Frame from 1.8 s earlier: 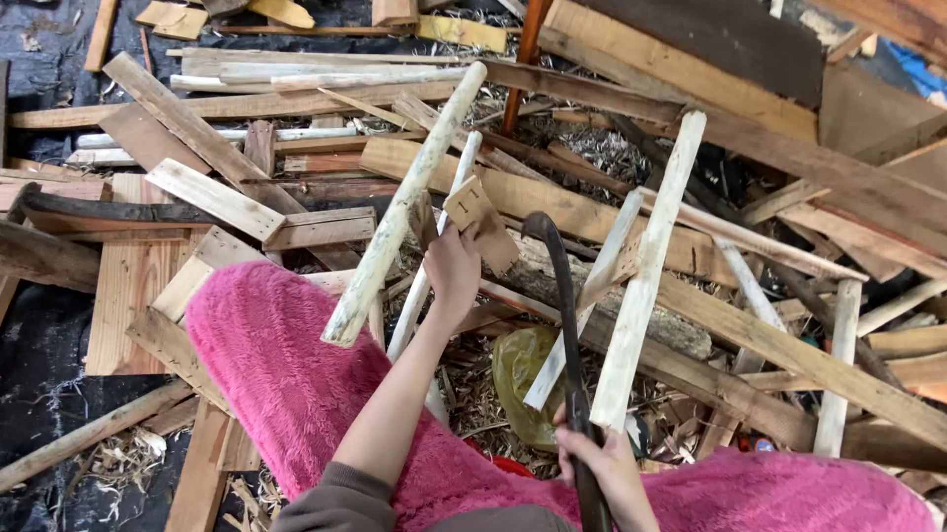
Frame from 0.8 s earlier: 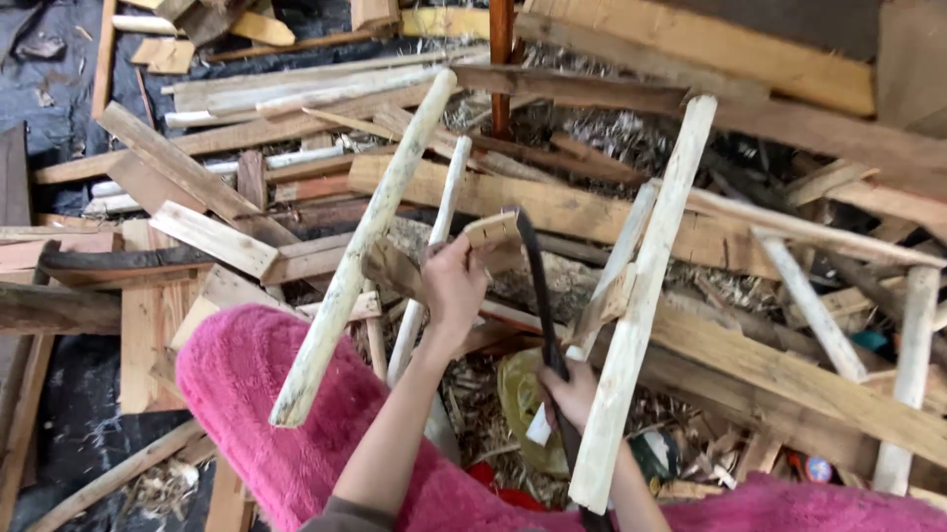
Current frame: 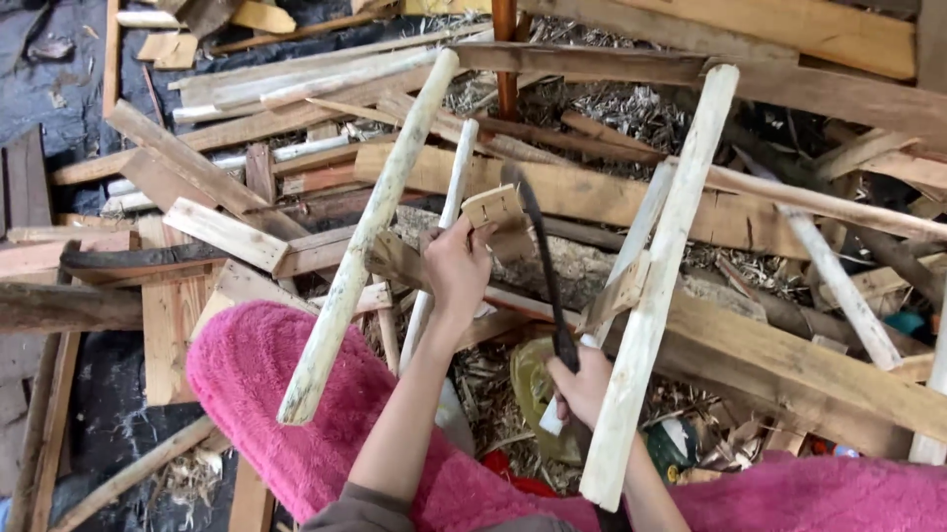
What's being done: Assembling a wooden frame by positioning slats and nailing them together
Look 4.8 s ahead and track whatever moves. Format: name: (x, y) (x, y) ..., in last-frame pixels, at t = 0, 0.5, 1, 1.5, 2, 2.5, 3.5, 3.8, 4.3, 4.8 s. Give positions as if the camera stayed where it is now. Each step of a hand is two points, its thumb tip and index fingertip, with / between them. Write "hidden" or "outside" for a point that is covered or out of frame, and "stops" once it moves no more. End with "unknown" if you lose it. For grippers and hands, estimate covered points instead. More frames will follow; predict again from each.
dark hooked billhook knife: (564, 343) (562, 334) (557, 335) (558, 341) (558, 339) (560, 339) (555, 353) (558, 343) (566, 350) (557, 361)
left hand: (491, 231)/(487, 233) (486, 222)/(490, 217) (483, 219)/(485, 212) (483, 225)/(485, 217) (488, 219)/(486, 219) (485, 217)/(485, 220) (470, 220)/(478, 226) (469, 216)/(473, 222) (476, 206)/(473, 233) (471, 210)/(471, 223)
right hand: (551, 362)/(557, 392) (548, 347)/(553, 379) (548, 355)/(552, 379) (540, 356)/(546, 378) (545, 357)/(552, 379) (550, 358)/(555, 384) (533, 357)/(544, 383) (541, 347)/(550, 374) (543, 347)/(555, 398) (532, 352)/(546, 371)

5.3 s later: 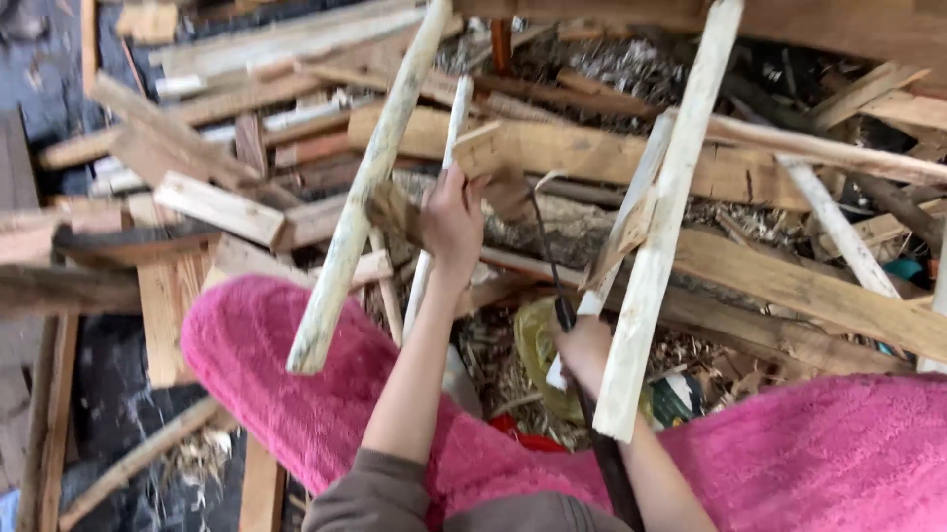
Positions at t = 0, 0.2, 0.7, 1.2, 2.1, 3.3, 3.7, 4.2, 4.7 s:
short flat wooden slat: (491, 168) (490, 169) (516, 157) (503, 166) (495, 172) (483, 159) (481, 165) (489, 163) (499, 158)
left hand: (490, 176)/(472, 189) (488, 173)/(474, 169) (505, 175)/(495, 157) (498, 168)/(504, 161) (487, 176)/(487, 150) (479, 174)/(476, 145) (476, 181)/(475, 151) (490, 162)/(491, 153) (499, 167)/(499, 158)
right hand: (554, 333)/(563, 347) (552, 347)/(583, 321) (564, 345)/(579, 331) (549, 345)/(549, 336) (551, 355)/(567, 343) (560, 347)/(573, 319) (558, 355)/(563, 347) (554, 356)/(558, 352) (560, 352)/(577, 340)

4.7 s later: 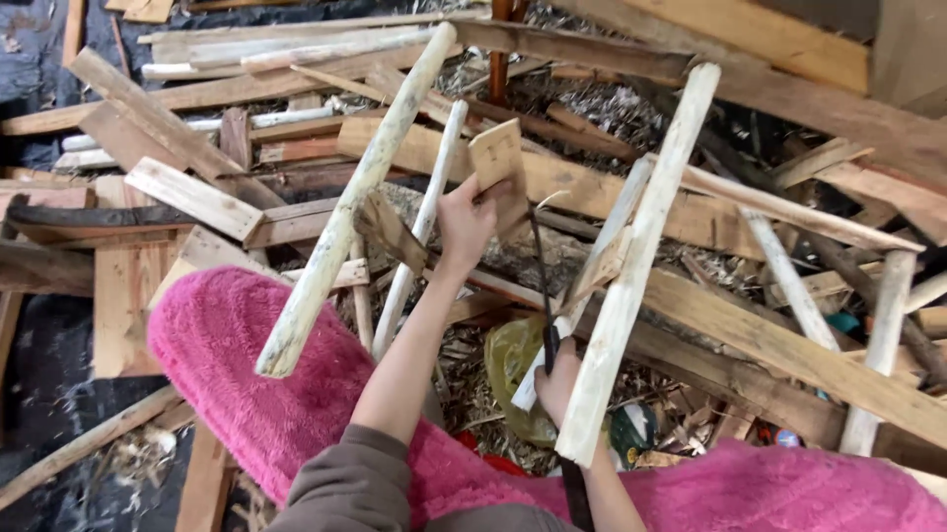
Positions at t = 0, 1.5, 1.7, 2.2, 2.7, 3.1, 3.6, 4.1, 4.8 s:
short flat wooden slat: (500, 176) (500, 180) (496, 178) (473, 176) (410, 160) (407, 161) (427, 174) (459, 265) (477, 290)
left hand: (499, 184)/(501, 176) (497, 191)/(493, 163) (498, 179)/(494, 162) (482, 174)/(472, 175) (402, 161)/(403, 153) (410, 170)/(422, 152) (438, 189)/(415, 170) (470, 203)/(467, 195) (473, 237)/(478, 224)
right hand: (539, 370)/(556, 360) (545, 371)/(553, 364) (547, 356)/(560, 349) (542, 369)/(546, 366) (543, 349)/(548, 354) (540, 345)/(537, 337) (527, 343)/(525, 344) (536, 347)/(541, 333) (543, 348)/(527, 355)

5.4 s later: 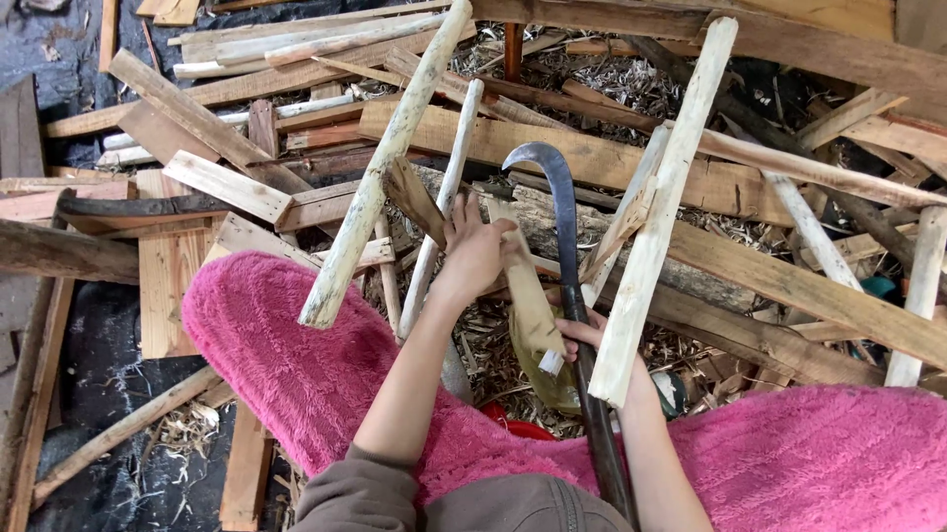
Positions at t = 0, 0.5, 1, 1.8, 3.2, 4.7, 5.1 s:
short flat wooden slat: (527, 285) (538, 275) (503, 180) (522, 154) (522, 170) stops
dark hooked billhook knife: (577, 322) (594, 312) (583, 310) (570, 296) (567, 296) (575, 301) (568, 308)
left hand: (518, 249)/(516, 233) (528, 302)/(552, 287) (489, 184)/(497, 183) (513, 151)/(499, 162) (501, 170)/(499, 169) (504, 180)/(497, 187) (521, 170)/(498, 181)
right hand: (555, 323)/(554, 311) (562, 311)/(560, 305) (575, 292)/(568, 307) (559, 293)/(562, 311) (550, 296)/(556, 320) (560, 308)/(567, 323) (555, 309)/(561, 330)

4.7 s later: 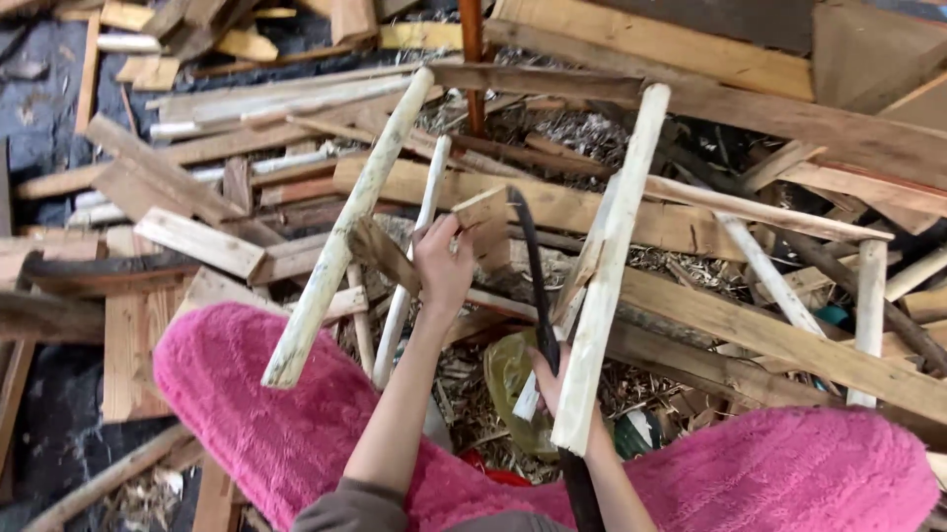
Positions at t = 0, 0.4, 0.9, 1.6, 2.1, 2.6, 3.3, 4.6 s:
short flat wooden slat: (485, 228) (489, 223) (482, 216) (484, 217) (488, 212) (491, 207) (490, 200) (490, 198)
left hand: (474, 230)/(467, 237) (489, 221)/(468, 232) (477, 216)/(464, 229) (471, 218)/(465, 224) (470, 217)/(467, 222) (471, 207)/(468, 217) (477, 199)/(472, 208) (478, 199)/(468, 210)

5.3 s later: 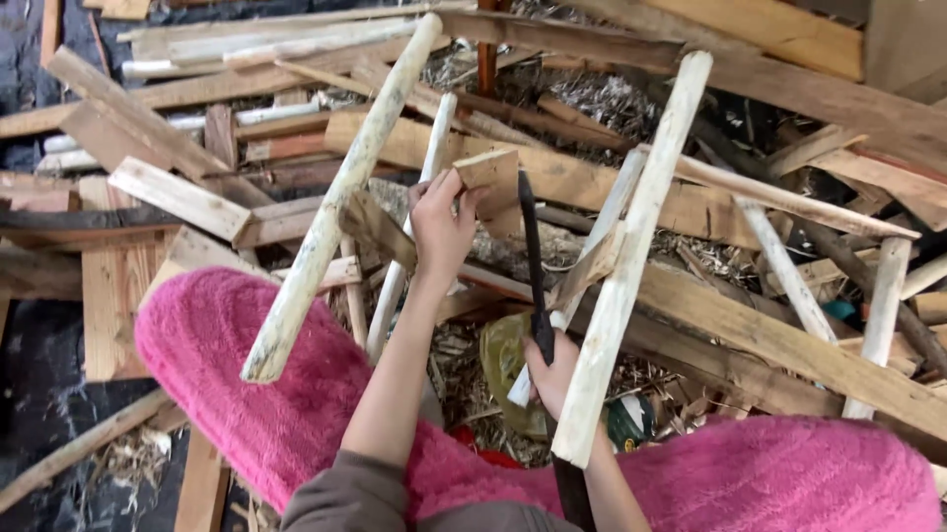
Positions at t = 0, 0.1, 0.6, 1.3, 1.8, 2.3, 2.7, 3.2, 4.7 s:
short flat wooden slat: (490, 189) (493, 188) (484, 188) (380, 190) (458, 267) (475, 254) (459, 192) (468, 203) (484, 210)
dark hooked billhook knife: (543, 334) (546, 332) (541, 335) (546, 343) (545, 346) (543, 355) (545, 348) (542, 347) (535, 343)
left hand: (489, 183)/(473, 198) (489, 182)/(473, 198) (481, 186)/(468, 195) (390, 200)/(386, 196) (453, 205)/(453, 194) (463, 212)/(463, 201) (461, 195)/(453, 197) (455, 199)/(450, 195) (479, 201)/(460, 229)
right hand: (526, 342)/(532, 363) (527, 340)/(535, 358) (525, 342)/(534, 356) (523, 353)/(542, 360) (526, 352)/(538, 368) (522, 356)/(531, 376) (540, 348)/(530, 360) (536, 349)/(527, 348) (538, 334)/(526, 318)

